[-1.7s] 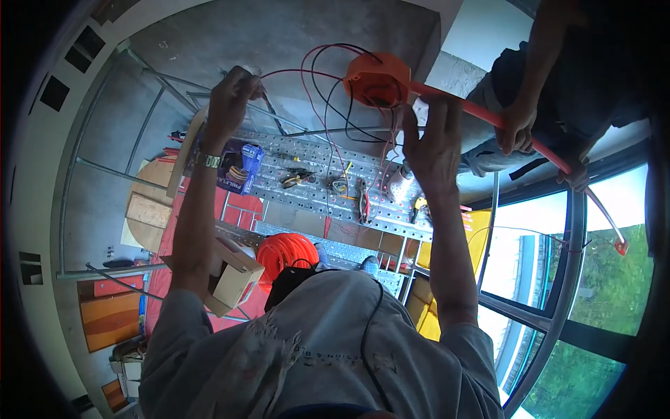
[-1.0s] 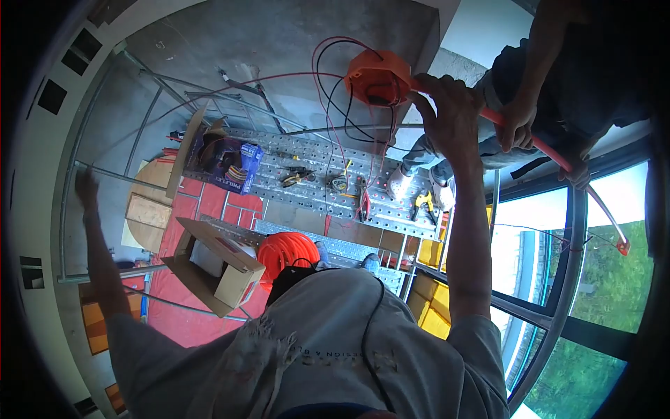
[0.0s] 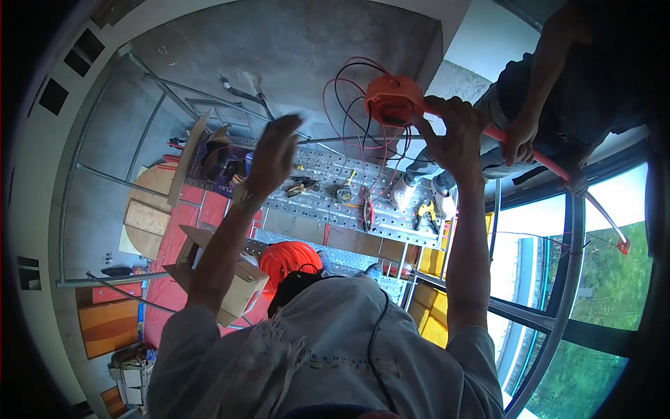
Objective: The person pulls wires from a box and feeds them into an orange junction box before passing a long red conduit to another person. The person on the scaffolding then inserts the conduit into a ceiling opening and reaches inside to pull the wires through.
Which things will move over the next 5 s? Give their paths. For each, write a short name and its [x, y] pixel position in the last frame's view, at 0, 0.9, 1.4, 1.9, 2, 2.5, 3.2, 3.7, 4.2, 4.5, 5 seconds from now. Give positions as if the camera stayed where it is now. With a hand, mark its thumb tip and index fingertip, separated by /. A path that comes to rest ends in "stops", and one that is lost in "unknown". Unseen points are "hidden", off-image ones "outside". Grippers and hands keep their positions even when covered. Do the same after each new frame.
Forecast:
orange junction box with red conduit: [395, 101] [396, 102] [393, 101] [392, 112] stops
red and black wires: [338, 87] [327, 97] [325, 97] [344, 102] [342, 106] [319, 97] [325, 101] [340, 109] [312, 87] [319, 91] [310, 95]
left hand: [295, 137]/[299, 120] [97, 190]/[94, 190] [168, 205]/[167, 195] [357, 105]/[361, 96] [356, 109]/[358, 102] [146, 153]/[147, 147] [240, 151]/[242, 132] [339, 109]/[336, 115] [223, 93]/[223, 106] [196, 97]/[201, 107] [128, 256]/[124, 251]
right hand: [415, 116]/[430, 98] [416, 120]/[432, 104] [415, 115]/[429, 101] [415, 123]/[429, 108] [414, 124]/[429, 109] [419, 120]/[434, 106] [416, 118]/[432, 104] [418, 129]/[432, 115] [418, 126]/[435, 110] [419, 128]/[435, 111] [420, 122]/[434, 110]

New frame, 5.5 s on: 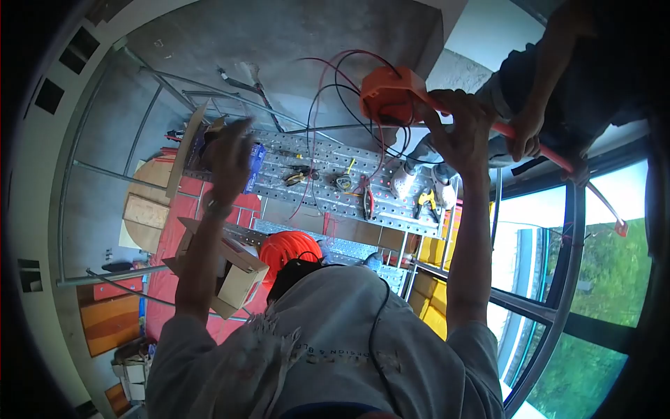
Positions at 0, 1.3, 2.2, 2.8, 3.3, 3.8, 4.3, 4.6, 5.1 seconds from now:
red and black wires: [331, 86] [331, 86] [326, 97] [327, 85] [303, 99] [322, 105] [348, 104] [378, 141] [376, 141]
left hand: [253, 135]/[252, 118] [236, 109]/[238, 101] [316, 100]/[321, 92] [289, 86]/[292, 80] [120, 255]/[126, 257] [227, 191]/[227, 189] [366, 145]/[364, 136] [394, 174]/[398, 176] [384, 182]/[382, 180]
right hand: [421, 105]/[434, 97] [419, 101]/[432, 94] [421, 109]/[434, 101] [427, 114]/[439, 104] [430, 110]/[441, 102] [422, 109]/[435, 100] [432, 113]/[440, 98] [426, 116]/[434, 99] [426, 119]/[431, 103]

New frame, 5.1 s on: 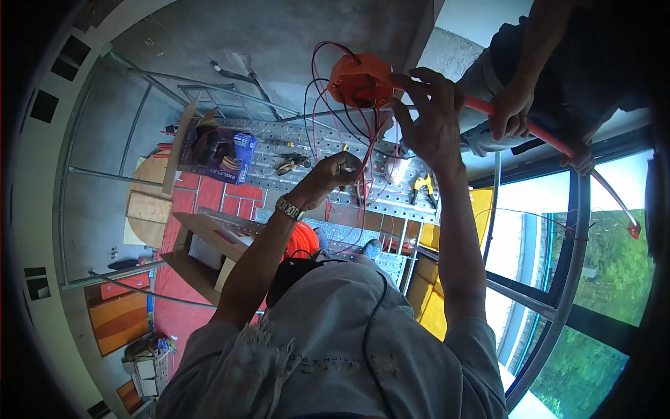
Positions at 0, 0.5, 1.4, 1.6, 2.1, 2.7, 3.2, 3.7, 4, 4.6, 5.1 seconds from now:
red and black wires: [349, 126] [351, 142] [327, 141] [313, 117] [326, 139] [327, 140] [339, 125] [327, 110] [315, 111] [298, 96] [305, 102]
left hand: [359, 170]/[359, 168] [346, 181]/[349, 186] [261, 152]/[281, 146] [230, 165]/[246, 168] [254, 187]/[271, 209] [218, 189]/[221, 209] [280, 166]/[278, 161] [314, 78]/[316, 74] [282, 94]/[284, 93] [304, 97]/[305, 64] [252, 93]/[257, 84]
right hand: [396, 98]/[399, 80] [374, 144]/[377, 132] [374, 229]/[368, 225] [391, 237]/[387, 234] [344, 219]/[341, 203] [363, 182]/[352, 188] [392, 191]/[373, 204] [407, 170]/[391, 175] [382, 140]/[367, 150] [353, 125]/[365, 134] [374, 154]/[375, 156]

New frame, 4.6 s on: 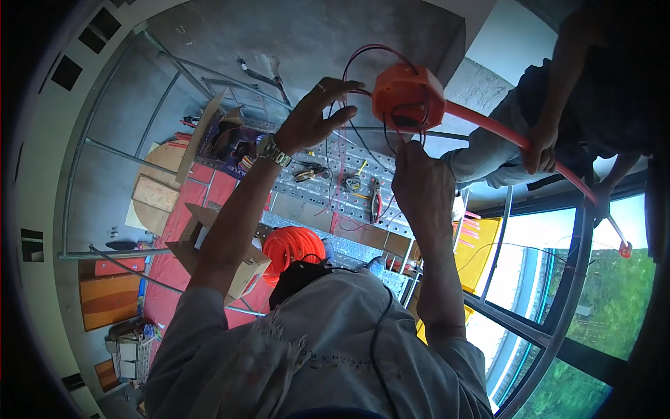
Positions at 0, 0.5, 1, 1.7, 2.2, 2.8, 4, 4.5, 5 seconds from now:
red and black wires: [351, 110] [354, 116] [351, 126] [368, 126] [365, 139] [346, 129] [355, 126] [366, 151] [372, 144]
left hand: [354, 112]/[361, 81] [300, 98]/[307, 90] [163, 182]/[161, 170] [281, 141]/[291, 124] [359, 124]/[351, 126] [162, 165]/[163, 170] [156, 167]/[158, 170] [255, 173]/[253, 168] [360, 125]/[368, 106]
right hand: [400, 146]/[408, 156] [414, 175]/[413, 177] [453, 222]/[450, 222] [429, 180]/[417, 181] [424, 168]/[415, 173] [477, 244]/[472, 244] [481, 247]/[476, 249] [465, 234]/[459, 225] [428, 200]/[425, 182]

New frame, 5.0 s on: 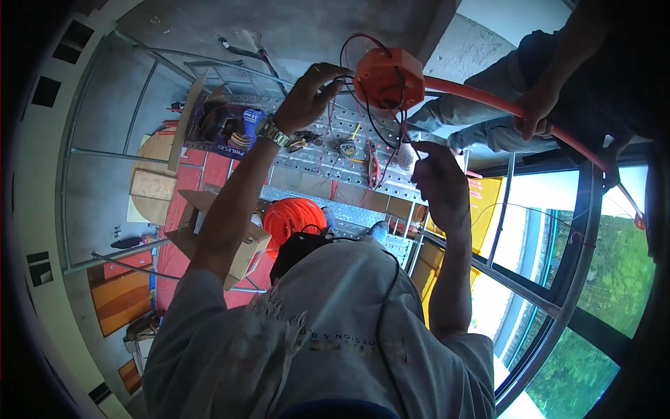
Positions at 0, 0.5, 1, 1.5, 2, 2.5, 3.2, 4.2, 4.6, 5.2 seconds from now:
red and black wires: [357, 105] [358, 104] [346, 105] [342, 105] [359, 94] [363, 116] [374, 140] [380, 141] stops
left hand: [342, 85]/[349, 64] [337, 89]/[338, 76] [213, 177]/[209, 176] [312, 115]/[315, 115] [240, 139]/[240, 148] [320, 85]/[314, 61] [354, 99]/[359, 76] [346, 92]/[352, 82] [352, 100]/[359, 83] [372, 98]/[366, 88]
right hand: [425, 164]/[421, 143] [424, 179]/[421, 158] [461, 216]/[460, 210] [478, 201]/[465, 197] [472, 209]/[466, 192] [421, 120]/[419, 94] [441, 134]/[442, 106] [453, 130]/[441, 112] [425, 156]/[430, 130] [418, 166]/[405, 141]

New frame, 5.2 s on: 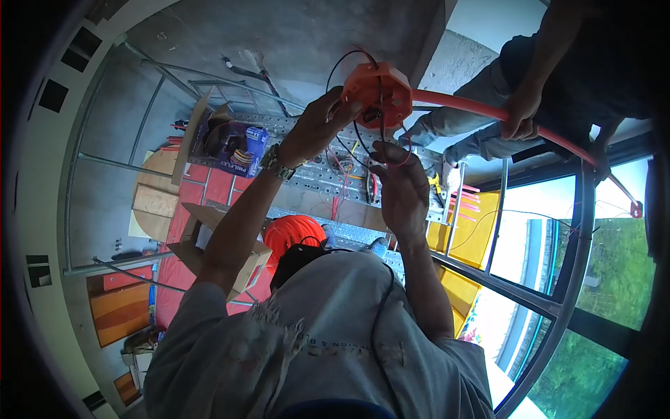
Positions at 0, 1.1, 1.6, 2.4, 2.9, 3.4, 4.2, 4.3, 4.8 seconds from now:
red and black wires: [368, 145] [359, 153] [366, 145] [373, 136] [367, 136] [328, 125] [315, 117] [319, 116] [325, 111]
left hand: [361, 106]/[356, 99] [346, 113]/[353, 87] [367, 117]/[363, 92] [359, 132]/[358, 92] [358, 128]/[358, 85] [345, 110]/[347, 79] [336, 106]/[338, 109] [341, 107]/[339, 112] [330, 99]/[343, 94]
right hand: [402, 164]/[390, 142] [389, 172]/[358, 148] [379, 177]/[374, 146] [440, 128]/[435, 128] [357, 174]/[363, 142] [384, 140]/[377, 110] [382, 128]/[367, 111] [380, 126]/[366, 112] [387, 149]/[396, 85]

